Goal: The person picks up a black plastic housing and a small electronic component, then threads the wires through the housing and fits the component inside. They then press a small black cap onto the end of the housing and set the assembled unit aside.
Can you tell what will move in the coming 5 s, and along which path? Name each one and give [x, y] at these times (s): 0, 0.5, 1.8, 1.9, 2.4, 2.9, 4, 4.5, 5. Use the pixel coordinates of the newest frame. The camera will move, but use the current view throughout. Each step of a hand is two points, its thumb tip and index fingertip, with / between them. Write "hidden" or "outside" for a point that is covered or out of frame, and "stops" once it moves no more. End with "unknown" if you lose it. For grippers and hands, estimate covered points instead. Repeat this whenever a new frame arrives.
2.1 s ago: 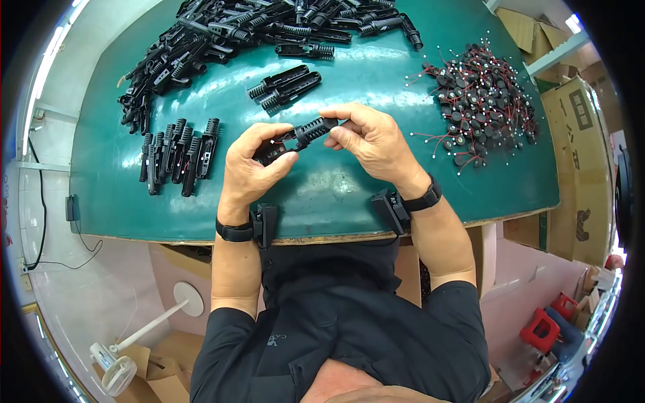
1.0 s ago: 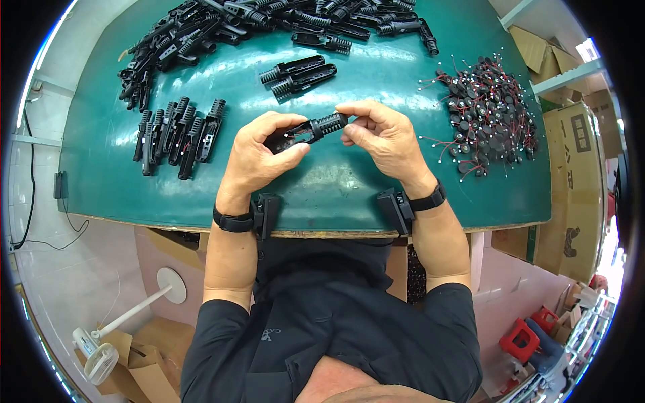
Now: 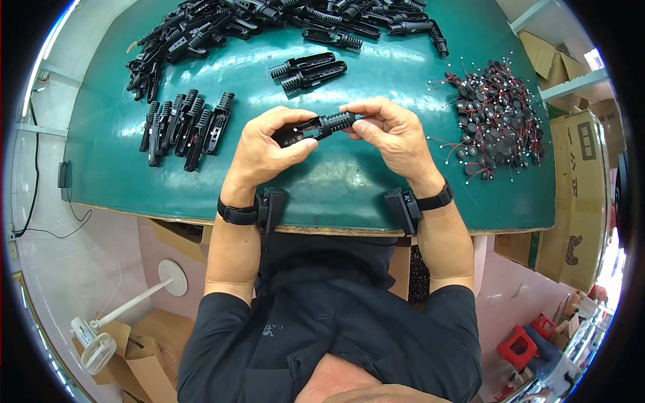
black ribbed plastic housing: [314, 129] [317, 128] [319, 120] [320, 120] [318, 110] [328, 120] [325, 131] [322, 130] [314, 136]
left hand: [313, 146]/[312, 120] [313, 146]/[312, 121] [314, 139]/[312, 114] [316, 138]/[312, 112] [313, 129]/[305, 104] [322, 140]/[318, 114] [327, 147]/[323, 121] [323, 148]/[320, 121] [314, 146]/[311, 122]
right hand: [355, 125]/[347, 107] [356, 127]/[350, 108] [355, 116]/[348, 101] [356, 116]/[349, 100] [340, 127]/[343, 85] [332, 146]/[346, 79] [333, 149]/[344, 76] [324, 164]/[349, 77] [325, 157]/[344, 79]

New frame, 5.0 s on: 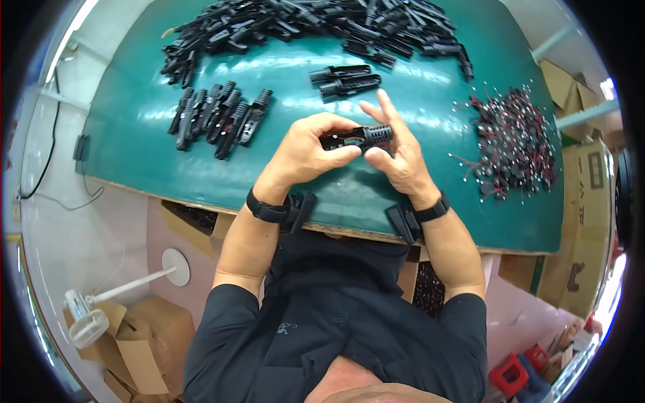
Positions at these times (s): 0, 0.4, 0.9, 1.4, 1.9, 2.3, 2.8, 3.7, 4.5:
black ribbed plastic housing: [356, 138] [265, 109] [265, 118] stops
black ribbed plastic housing: [351, 87] [351, 87] [347, 89] [339, 127] [334, 137] [336, 137] [336, 136] [316, 137] [333, 135]
black disc component with red wires: hidden hidden hidden hidden hidden [487, 190] [496, 170] hidden [410, 113]
left hand: [349, 149]/[348, 126] [265, 125]/[256, 108] [289, 130]/[277, 104] [345, 134]/[331, 116] [339, 143]/[337, 125] [338, 144]/[337, 126] [334, 143]/[336, 127] [322, 129]/[327, 126] [344, 151]/[337, 129]
right hand: [362, 159]/[382, 91] [363, 140]/[371, 104] [363, 98]/[365, 80] [351, 163]/[356, 155] [474, 164]/[471, 156] [483, 192]/[487, 186] [485, 164]/[483, 158] [380, 127]/[374, 120] [401, 121]/[404, 101]

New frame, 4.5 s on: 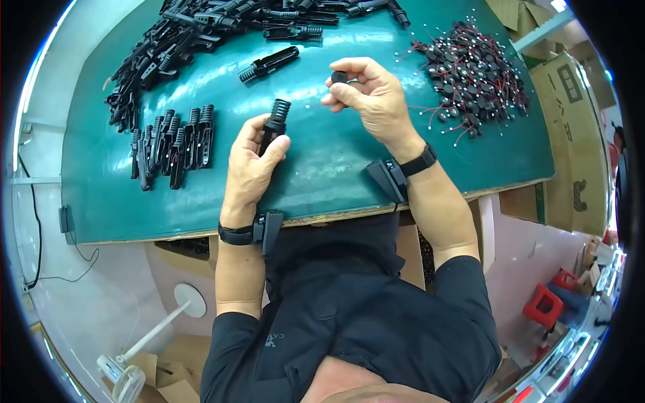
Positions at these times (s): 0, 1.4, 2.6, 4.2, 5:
black ribbed plastic housing: [274, 127] [276, 133] [273, 140] stops
black disc component with red wires: [340, 78] [340, 92] [330, 111] [324, 118] [323, 117]
left hand: [287, 140]/[275, 119] [285, 149]/[279, 114] [280, 152]/[276, 118] stops
right hand: [332, 89]/[329, 67] [329, 103]/[331, 84] [321, 119]/[331, 102] [316, 126]/[330, 109] [316, 124]/[331, 111]

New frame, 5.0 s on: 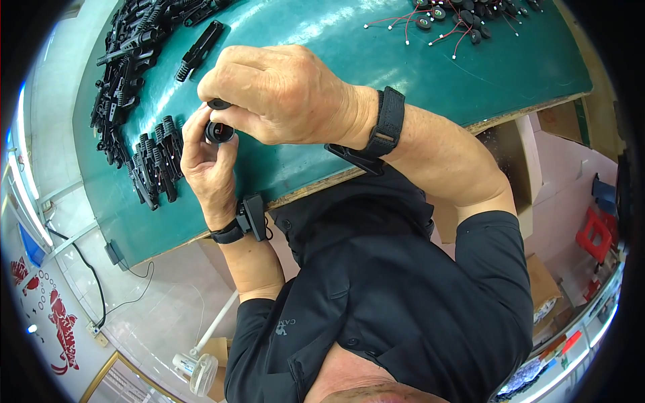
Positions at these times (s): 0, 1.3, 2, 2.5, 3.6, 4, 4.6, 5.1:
black ribbed plastic housing: [218, 132] [216, 129] [214, 130] [216, 131] [218, 130] [195, 127] [186, 147] [181, 147]
black disc component with red wires: [219, 103] [222, 104] [222, 97] [223, 99] [221, 109] [221, 87] [227, 98] [222, 119]
left hand: [234, 140]/[209, 110] [231, 137]/[208, 109] [229, 138]/[206, 111] [230, 142]/[208, 109] [233, 139]/[211, 109] [218, 136]/[193, 109] [214, 134]/[190, 125] [203, 132]/[184, 125]
right hand: [223, 110]/[213, 96] [223, 111]/[213, 98] [219, 109]/[216, 92] [220, 109]/[217, 94] [224, 116]/[212, 101] [214, 108]/[209, 82] [221, 118]/[215, 90] [225, 138]/[211, 118]

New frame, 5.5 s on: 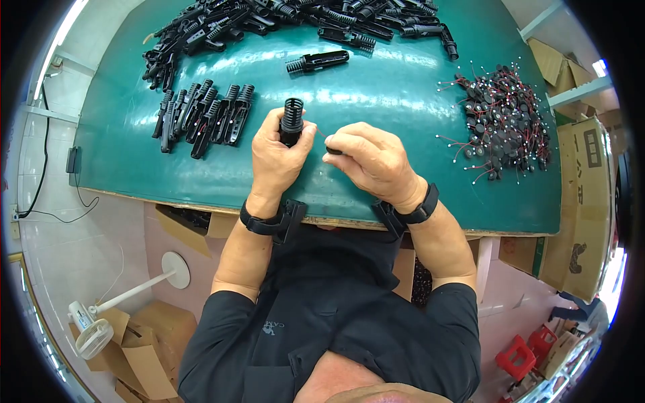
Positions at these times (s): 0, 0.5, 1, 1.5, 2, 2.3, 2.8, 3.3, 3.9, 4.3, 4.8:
black ribbed plastic housing: [291, 124] [297, 125] [316, 140] [316, 149] [315, 152] [316, 153] [316, 143] [320, 135] stops
black disc component with red wires: [334, 150] [355, 125] [405, 109] [378, 140] [358, 160] [358, 159] [348, 140] [349, 121] stops
left hand: [315, 128]/[302, 115] [320, 133]/[308, 119] [335, 153]/[332, 125] [334, 161]/[336, 131] [338, 162]/[340, 130] [338, 164]/[342, 132] [333, 156]/[327, 120] [328, 150]/[322, 118] [329, 153]/[319, 123] stops
right hand: [330, 156]/[333, 141] [343, 135]/[352, 117] [388, 119]/[406, 96] [360, 148]/[378, 125] [344, 168]/[362, 148] [344, 166]/[362, 147] [337, 152]/[348, 128] [347, 133]/[346, 115] [348, 130]/[345, 116] stops

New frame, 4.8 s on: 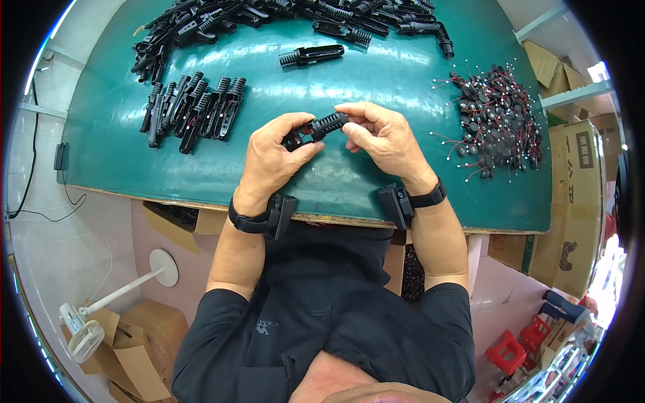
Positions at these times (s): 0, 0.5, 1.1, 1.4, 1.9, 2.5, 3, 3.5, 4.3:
right hand: [342, 124]/[336, 113] [344, 124]/[338, 113] [341, 125]/[334, 117] [344, 123]/[333, 111] [343, 116]/[342, 99] [349, 118]/[343, 107] [350, 127]/[343, 111] [353, 128]/[345, 115] [349, 130]/[346, 118]

